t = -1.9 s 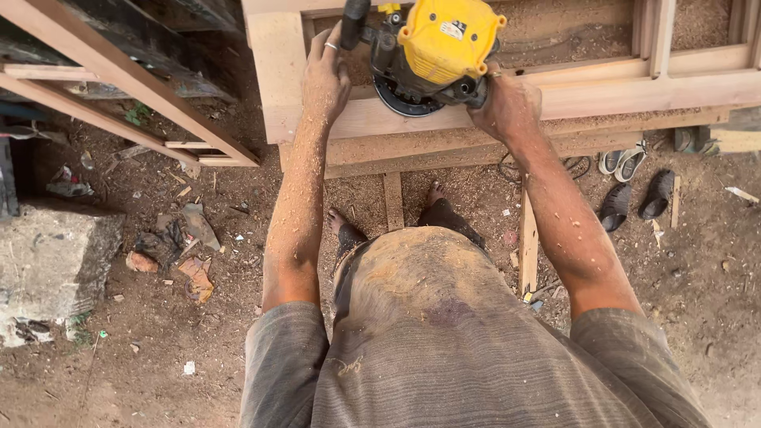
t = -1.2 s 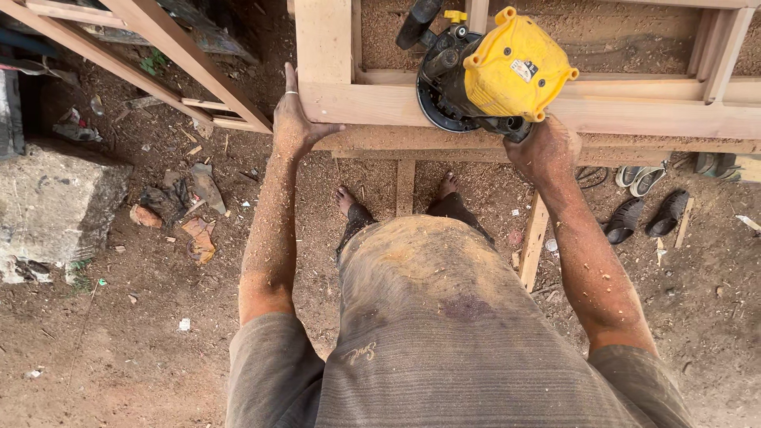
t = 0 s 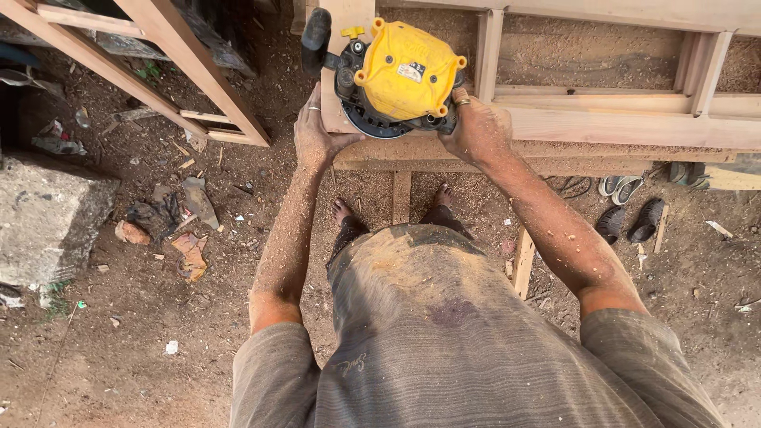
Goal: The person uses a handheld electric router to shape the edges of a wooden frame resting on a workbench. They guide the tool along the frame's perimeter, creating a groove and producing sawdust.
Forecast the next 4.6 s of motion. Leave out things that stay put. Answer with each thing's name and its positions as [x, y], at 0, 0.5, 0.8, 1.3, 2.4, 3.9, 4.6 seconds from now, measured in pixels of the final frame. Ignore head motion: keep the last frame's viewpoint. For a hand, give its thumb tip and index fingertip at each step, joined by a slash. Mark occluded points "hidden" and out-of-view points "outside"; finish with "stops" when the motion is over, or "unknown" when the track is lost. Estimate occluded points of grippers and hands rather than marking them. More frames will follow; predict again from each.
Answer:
yellow and black electric router: [397, 78] [395, 80] [401, 84] [406, 38] outside outside outside
left hand: [368, 142]/[317, 82] [371, 140]/[322, 83] [375, 149]/[325, 90] [379, 154]/[328, 97] [375, 124]/[327, 79] [478, 100]/[430, 31] [431, 107]/[396, 32]
right hand: [444, 129]/[454, 95] [438, 134]/[448, 95] [437, 128]/[452, 96] [448, 93]/[465, 58] [452, 60]/[475, 19] [521, 60]/[549, 33] [523, 62]/[556, 42]

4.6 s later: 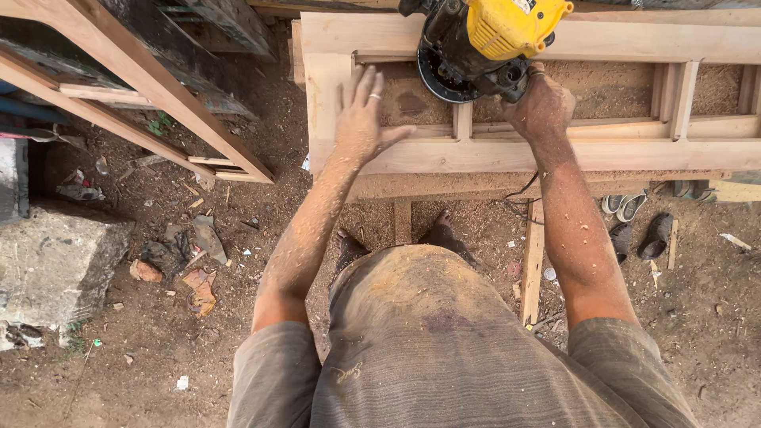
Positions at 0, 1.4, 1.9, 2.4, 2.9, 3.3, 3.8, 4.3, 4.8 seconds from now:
yellow and black electric router: [493, 38] [483, 112] [392, 108] [371, 110] [360, 123] [369, 63] [366, 40] [438, 36] [474, 32]
left hand: [413, 141]/[376, 74] [351, 168]/[299, 117] [360, 167]/[309, 117] [358, 171]/[312, 116] [297, 62]/[286, 53] outside outside outside outside
right hand: [499, 96]/[529, 76] [490, 164]/[504, 138] [431, 156]/[440, 122] [419, 150]/[428, 122] [412, 158]/[423, 131] [416, 117]/[435, 83] [413, 106]/[436, 69] [465, 93]/[485, 65] [486, 96]/[513, 69]

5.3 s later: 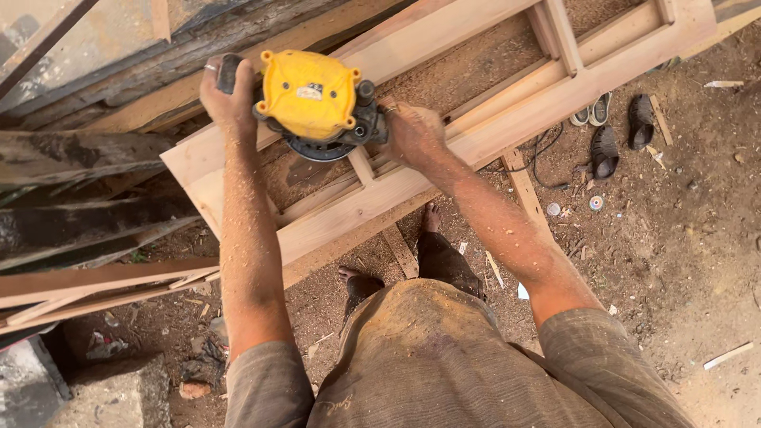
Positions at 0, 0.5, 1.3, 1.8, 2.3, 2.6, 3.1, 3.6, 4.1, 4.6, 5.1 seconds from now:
yellow and black electric router: [314, 105] [263, 128] [274, 145] [394, 30] [724, 228] [689, 222] [642, 214] [606, 208] [649, 236] outside outside
small two-pane wooden frame: hidden hidden outside outside outside outside outside outside [618, 21] [583, 76] [694, 89]
left hand: [246, 64]/[239, 64] [199, 77]/[193, 87] [222, 81]/[222, 93] outside outside outside outside outside [505, 181]/[516, 139] [495, 186]/[471, 129] [544, 129]/[502, 77]
right hand: [385, 148]/[392, 125] [355, 173]/[353, 129] [356, 156]/[356, 148] [438, 126]/[438, 109] [696, 217]/[689, 207] [655, 221]/[649, 218] [619, 193]/[615, 192] [598, 205]/[596, 206] [641, 229]/[634, 223] outside/[747, 225] outside

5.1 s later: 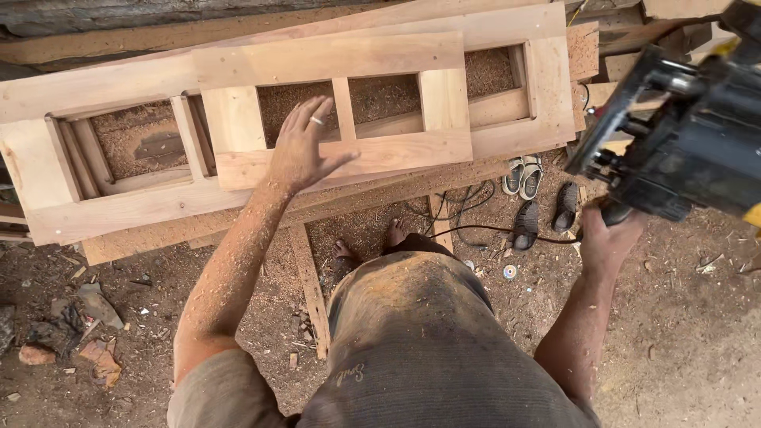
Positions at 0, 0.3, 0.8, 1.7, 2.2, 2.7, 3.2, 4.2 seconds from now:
yellow and black electric router: [690, 131] [556, 49] [394, 82] [409, 65] [435, 51] [441, 65] [446, 75] [398, 80]
small two-pane wooden frame: [342, 109] [342, 109] [342, 109] [274, 111] [259, 114] [252, 114] [248, 120] [231, 131]
left hand: [357, 154]/[330, 95] [448, 17]/outside [332, 73]/[316, 70] [306, 188]/[272, 138] [319, 174]/[278, 126] [319, 169]/[280, 122] [323, 167]/[285, 119] [331, 164]/[288, 112]
right hand: [591, 205]/[595, 201] [534, 129]/[548, 114] [450, 113]/[452, 75] [445, 101]/[458, 74] [467, 92]/[490, 44] [468, 119]/[489, 83] [464, 142]/[492, 99] [426, 147]/[443, 106]

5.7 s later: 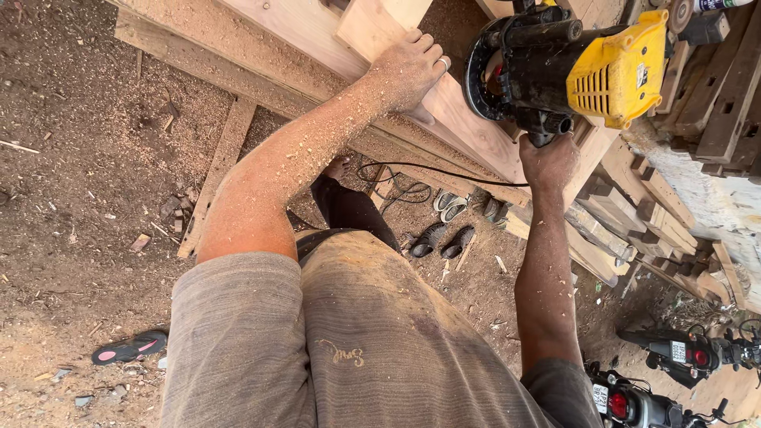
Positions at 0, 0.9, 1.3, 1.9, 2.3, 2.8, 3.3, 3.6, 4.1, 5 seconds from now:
yellow and black electric router: [568, 71] [590, 46] [584, 45] [576, 54] [574, 58] [570, 67] [568, 74] [570, 80] [547, 94] [523, 108]
small two-pane wooden frame: [458, 65] [470, 60] [473, 51] [472, 45] [464, 39] [452, 42] [446, 45] [448, 40] [442, 34] [441, 36]
left hand: [426, 126]/[436, 60] [428, 130]/[435, 64] [487, 101]/[469, 41] [466, 109]/[474, 50] [455, 105]/[463, 67] [441, 101]/[456, 66] [439, 102]/[466, 64] [426, 114]/[457, 41] [377, 102]/[384, 26] [381, 99]/[386, 23]
right hand: [528, 138]/[549, 139] [539, 116]/[565, 114] [536, 113]/[562, 114] [534, 124]/[564, 120] [531, 128]/[560, 128] [527, 133]/[560, 125] [521, 141]/[551, 141] [522, 144]/[547, 144] [502, 152]/[527, 152] [481, 169]/[511, 166]

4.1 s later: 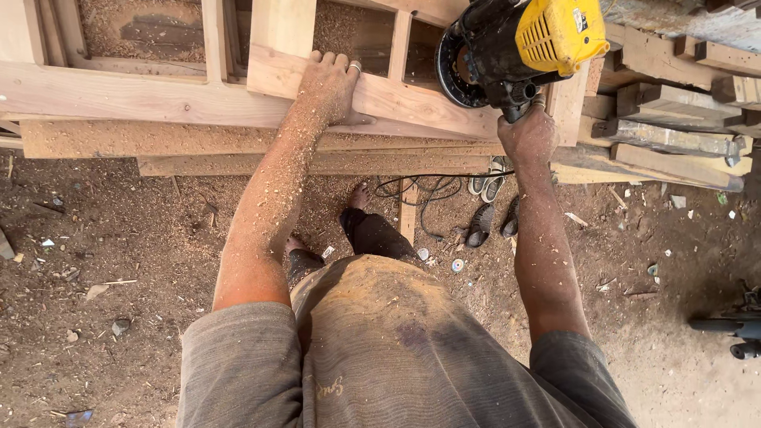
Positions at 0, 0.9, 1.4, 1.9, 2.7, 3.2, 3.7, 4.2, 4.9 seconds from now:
yellow and black electric router: [523, 48] [506, 72] [465, 65] [461, 57] [476, 10] [488, 18] [528, 40] [510, 78] [506, 91]
small two-pane wooden frame: [400, 48] [400, 49] [375, 58] [378, 60] [393, 65] [394, 60] [394, 60] [389, 64] [392, 51]
right hand: [504, 120]/[530, 108] [490, 145]/[519, 129] [463, 138]/[485, 118] [456, 132]/[478, 119] [462, 74]/[491, 59] [475, 82]/[502, 64] [508, 100]/[534, 87] [496, 138]/[517, 129] [489, 156]/[515, 143]

